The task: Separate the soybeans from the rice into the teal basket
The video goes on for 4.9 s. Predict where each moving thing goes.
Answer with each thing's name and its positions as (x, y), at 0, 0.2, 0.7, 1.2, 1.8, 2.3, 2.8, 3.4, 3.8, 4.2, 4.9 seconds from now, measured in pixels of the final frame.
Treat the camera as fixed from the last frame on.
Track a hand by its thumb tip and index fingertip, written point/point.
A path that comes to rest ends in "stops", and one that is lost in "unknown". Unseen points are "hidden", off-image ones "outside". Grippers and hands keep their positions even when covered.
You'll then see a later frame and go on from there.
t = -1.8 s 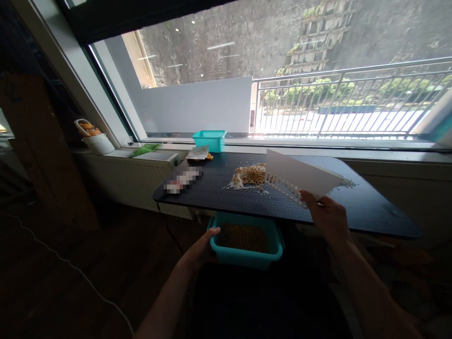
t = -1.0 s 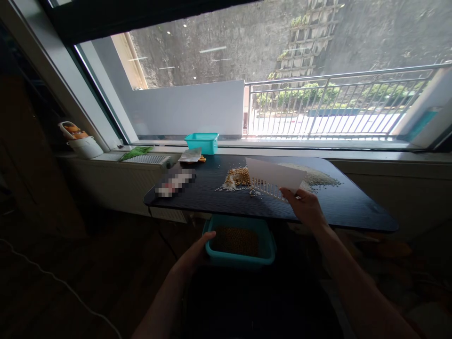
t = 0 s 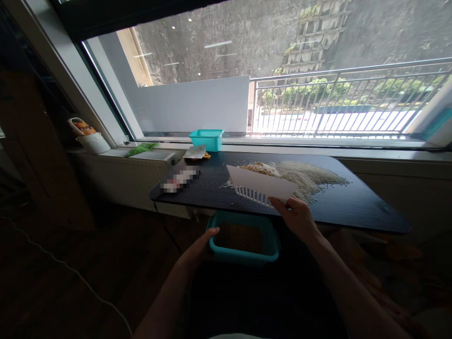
right hand: (271, 199)/(268, 203) (262, 205)/(259, 206) (293, 187)/(291, 191) (289, 187)/(288, 192) (284, 183)/(285, 191) (290, 188)/(292, 195) (286, 190)/(287, 196) (288, 190)/(289, 196) (275, 193)/(275, 196) (284, 196)/(284, 199) (278, 185)/(281, 193)

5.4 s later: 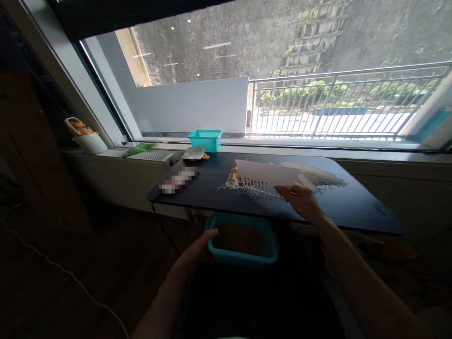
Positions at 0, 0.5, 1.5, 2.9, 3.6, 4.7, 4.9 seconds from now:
left hand: (216, 229)/(222, 230) (213, 227)/(220, 228) (188, 236)/(194, 242) (202, 229)/(212, 235) (203, 230)/(213, 234) (193, 228)/(205, 233) (192, 228)/(205, 234)

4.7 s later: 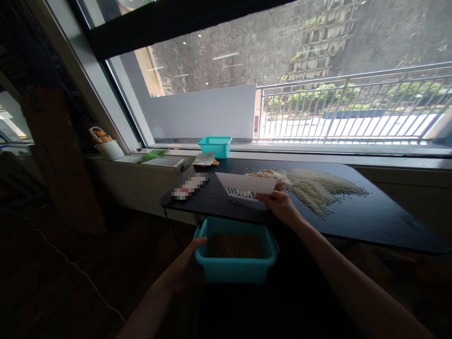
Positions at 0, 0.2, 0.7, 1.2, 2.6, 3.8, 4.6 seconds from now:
left hand: (205, 237)/(216, 242) (204, 237)/(216, 243) (214, 239)/(224, 243) (214, 238)/(223, 242) (212, 236)/(221, 241) (228, 237)/(234, 240) (242, 239)/(250, 244)
right hand: (259, 196)/(257, 198) (266, 206)/(264, 210) (288, 194)/(286, 198) (285, 192)/(284, 196) (303, 192)/(301, 195) (307, 198)/(305, 201) (327, 209)/(324, 212)

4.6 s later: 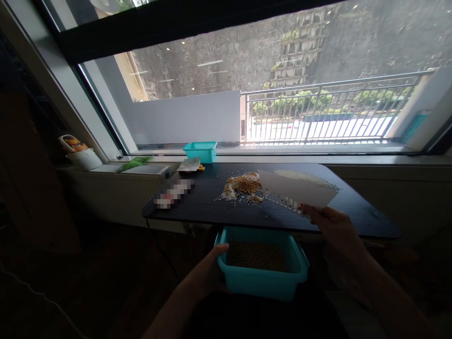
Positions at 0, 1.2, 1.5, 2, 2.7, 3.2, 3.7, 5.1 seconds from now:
left hand: (226, 242)/(236, 246) (229, 241)/(238, 245) (230, 241)/(238, 245) (231, 241)/(240, 247) (222, 238)/(230, 243) (216, 239)/(226, 244) (214, 238)/(222, 243) (222, 240)/(233, 246)
right hand: (302, 206)/(301, 209) (294, 202)/(293, 205) (295, 201)/(294, 205) (292, 205)/(290, 208) (291, 207)/(290, 209) (283, 197)/(282, 201) (284, 198)/(283, 202) (289, 195)/(289, 198)

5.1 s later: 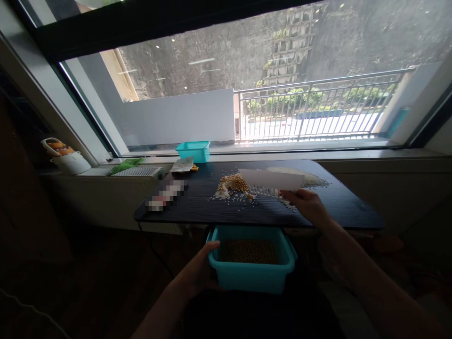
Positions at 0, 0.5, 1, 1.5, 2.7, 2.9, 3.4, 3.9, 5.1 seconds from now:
left hand: (217, 240)/(228, 245) (218, 238)/(229, 243) (219, 239)/(229, 242) (217, 238)/(227, 241) (215, 238)/(225, 242) (216, 238)/(226, 242) (214, 239)/(224, 243) (220, 239)/(230, 242) (182, 247)/(193, 252)
right hand: (281, 192)/(281, 194) (282, 191)/(281, 194) (285, 193)/(284, 196) (279, 190)/(278, 195) (285, 195)/(283, 199) (286, 199)/(285, 203) (285, 199)/(283, 205) (296, 219)/(294, 219) (277, 207)/(275, 207)

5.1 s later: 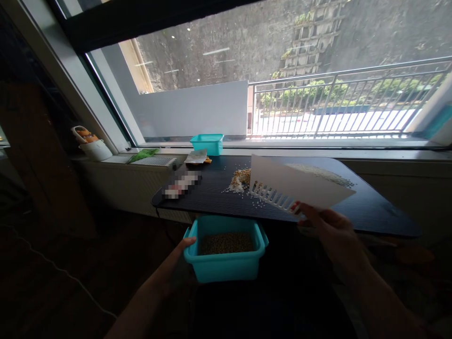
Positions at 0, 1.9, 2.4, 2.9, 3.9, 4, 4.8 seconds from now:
right hand: (299, 202)/(295, 203) (296, 190)/(292, 191) (251, 156)/(243, 157) (244, 164)/(236, 166) (262, 179)/(250, 180) (263, 179)/(251, 179) (263, 174)/(260, 179)

